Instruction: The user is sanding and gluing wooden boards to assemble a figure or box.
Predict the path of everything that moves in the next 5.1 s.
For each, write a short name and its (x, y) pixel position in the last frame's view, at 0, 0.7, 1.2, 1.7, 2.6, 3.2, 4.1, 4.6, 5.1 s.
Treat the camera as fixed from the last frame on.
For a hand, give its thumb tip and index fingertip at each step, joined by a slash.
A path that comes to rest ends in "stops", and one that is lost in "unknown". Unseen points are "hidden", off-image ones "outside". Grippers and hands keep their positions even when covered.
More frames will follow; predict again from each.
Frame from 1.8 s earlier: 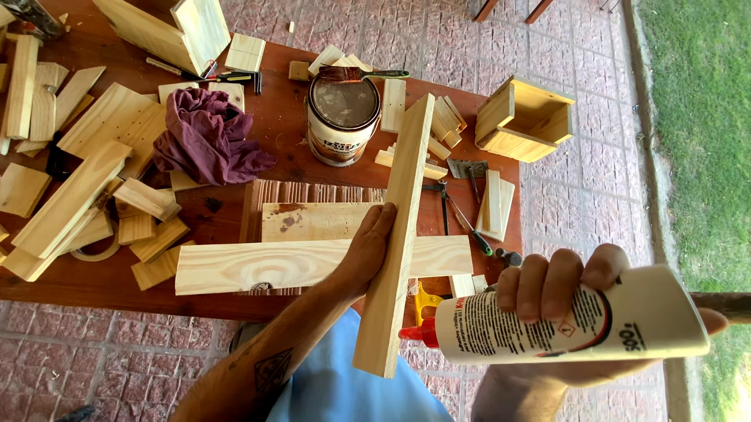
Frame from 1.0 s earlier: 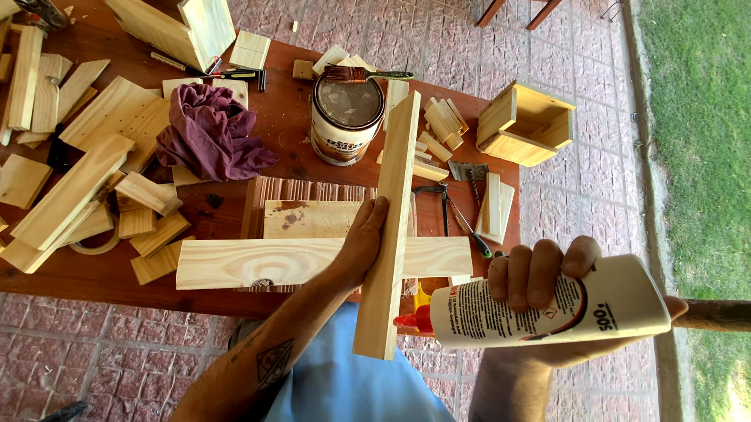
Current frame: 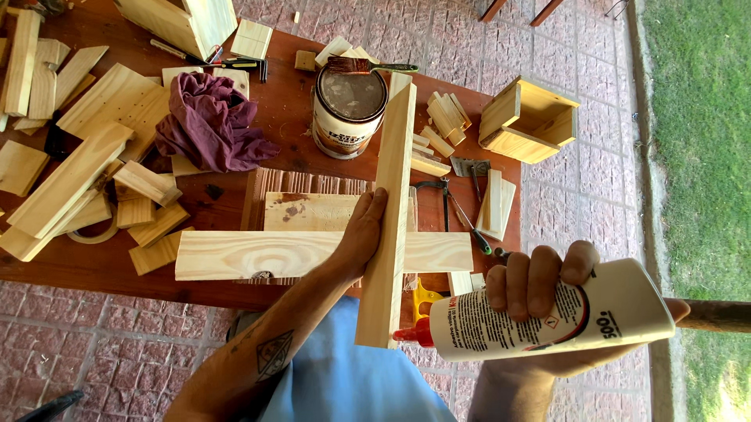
white glue bottle with red nozzle: (543, 313) (550, 342) (562, 329) (572, 330) (603, 280) (646, 269) (655, 309) (679, 283) (744, 266)
shorter plain pine board: (388, 216) (390, 214) (397, 220) (405, 223) (423, 232) (435, 240) (446, 240) (450, 245) (452, 246)
left hand: (382, 190)/(384, 213) (384, 189)/(384, 214) (392, 192)/(396, 216) (399, 194)/(406, 216) (420, 201)/(420, 225) (432, 211)/(434, 233) (435, 219)/(454, 218) (435, 227)/(455, 225) (432, 234)/(452, 230)
right hand: (681, 316)/(568, 285) (659, 360)/(574, 314) (704, 348)/(588, 293) (739, 362)/(600, 308) outside/(644, 248) outside/(700, 240) outside/(734, 291) outside outside

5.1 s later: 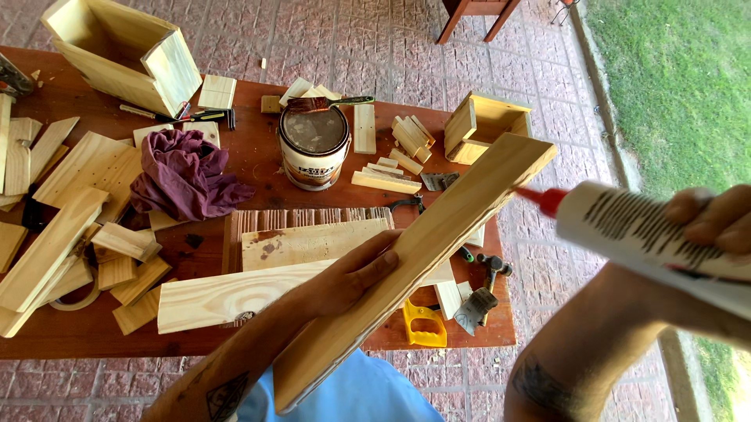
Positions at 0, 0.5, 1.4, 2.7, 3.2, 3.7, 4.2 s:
white glue bottle with red nozzle: (669, 244) (664, 260) (654, 293) (577, 340) (612, 201) (446, 191) (401, 183)
shorter plain pine board: (419, 263) (418, 267) (412, 264) (406, 258) (384, 247) (276, 219) (38, 158)
left hand: (396, 254)/(418, 247) (395, 262)/(416, 254) (391, 255)/(414, 253) (391, 246)/(415, 242) (369, 235)/(392, 229) (266, 211)/(297, 193) (43, 206)/(66, 176)

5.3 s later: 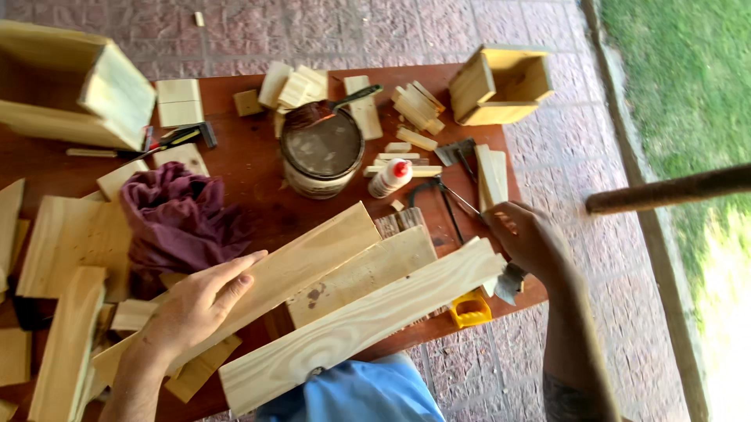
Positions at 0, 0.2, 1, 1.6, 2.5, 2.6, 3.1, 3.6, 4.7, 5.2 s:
shorter plain pine board: (246, 295) (304, 285) (363, 280) (369, 269) (372, 269) (372, 271) (371, 277) stops
longer pine board with swirled grain and knot: (370, 322) (359, 322) (364, 320) (364, 320) (364, 320) (364, 320) (364, 320) (364, 320) (348, 332) (342, 338)
left hand: (251, 281)/(263, 253) (313, 272)/(325, 245) (379, 258)/(383, 242) (385, 246)/(384, 240) (274, 282)/(270, 285) (275, 287)/(272, 287) (270, 296)/(270, 294) (261, 302)/(261, 301) (360, 320)/(352, 269) (375, 345)/(356, 264)
right hand: (484, 221)/(481, 221) (493, 248)/(487, 236) (481, 242)/(467, 236) (464, 223)/(455, 213) (467, 227)/(456, 218) (467, 228)/(457, 219) (469, 231)/(458, 223) (477, 245)/(464, 229) (475, 268)/(470, 258) (484, 267)/(482, 231)

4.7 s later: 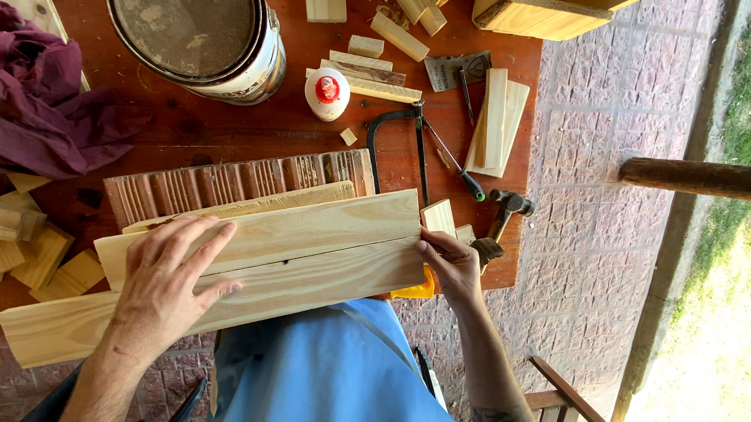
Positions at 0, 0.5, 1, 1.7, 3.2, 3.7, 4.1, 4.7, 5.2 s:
shorter plain pine board: (264, 238) (265, 239) (268, 238) (271, 236) (269, 226) (265, 222) (263, 224) stops
left hand: (238, 288)/(230, 227) (254, 319)/(233, 223) (272, 335)/(251, 228) (272, 327)/(249, 263) (272, 244)/(265, 220) (283, 190)/(300, 185) (148, 217)/(164, 183) (100, 261)/(96, 239) (104, 264)/(94, 230)
right hand: (420, 247)/(420, 231) (421, 258)/(438, 207) (403, 256)/(420, 177) (399, 297)/(362, 220) (392, 274)/(340, 222) (365, 278)/(311, 222) (380, 235)/(382, 178) (417, 241)/(423, 216) (418, 250)/(422, 226)

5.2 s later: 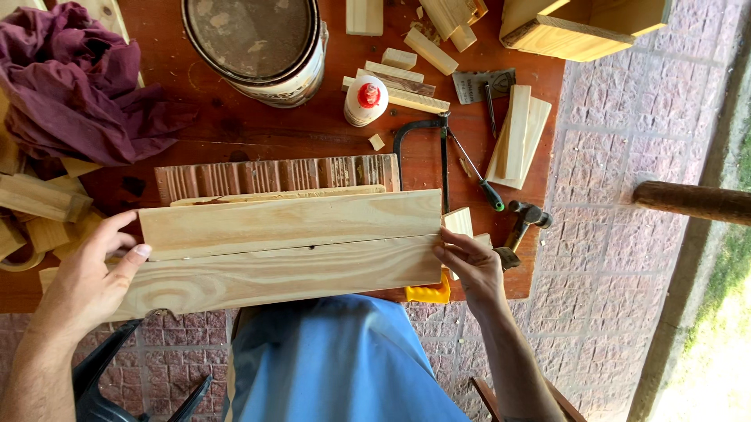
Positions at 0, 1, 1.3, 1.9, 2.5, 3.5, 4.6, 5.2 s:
left hand: (144, 248)/(136, 216) (230, 317)/(229, 221) (225, 303)/(233, 228) (225, 306)/(252, 251) (268, 304)/(255, 257) (287, 293)/(291, 238) (286, 297)/(301, 232) (154, 226)/(157, 200)
right hand: (438, 254)/(442, 232) (361, 299)/(349, 225) (368, 289)/(345, 227) (377, 293)/(337, 252) (370, 292)/(339, 250) (345, 282)/(346, 254) (343, 295)/(319, 220) (345, 294)/(320, 221)

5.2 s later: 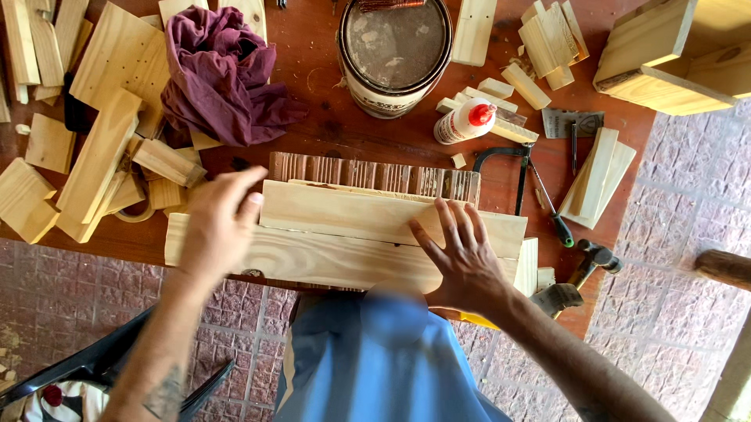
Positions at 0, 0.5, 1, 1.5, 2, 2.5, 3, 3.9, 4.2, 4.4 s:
left hand: (271, 202)/(275, 180) (269, 211)/(239, 228) (271, 212)/(243, 226) (263, 201)/(257, 197) (384, 205)/(390, 190) (392, 189)/(391, 195) (380, 298)/(405, 200) (398, 240)/(401, 185) (396, 244)/(401, 186) (395, 246)/(405, 189)
right hand: (414, 297)/(410, 223) (417, 295)/(410, 222) (418, 297)/(410, 223) (418, 298)/(410, 223) (413, 299)/(410, 220) (416, 294)/(408, 213) (407, 296)/(411, 215) (418, 241)/(432, 193) (412, 258)/(426, 201) (391, 298)/(401, 245)

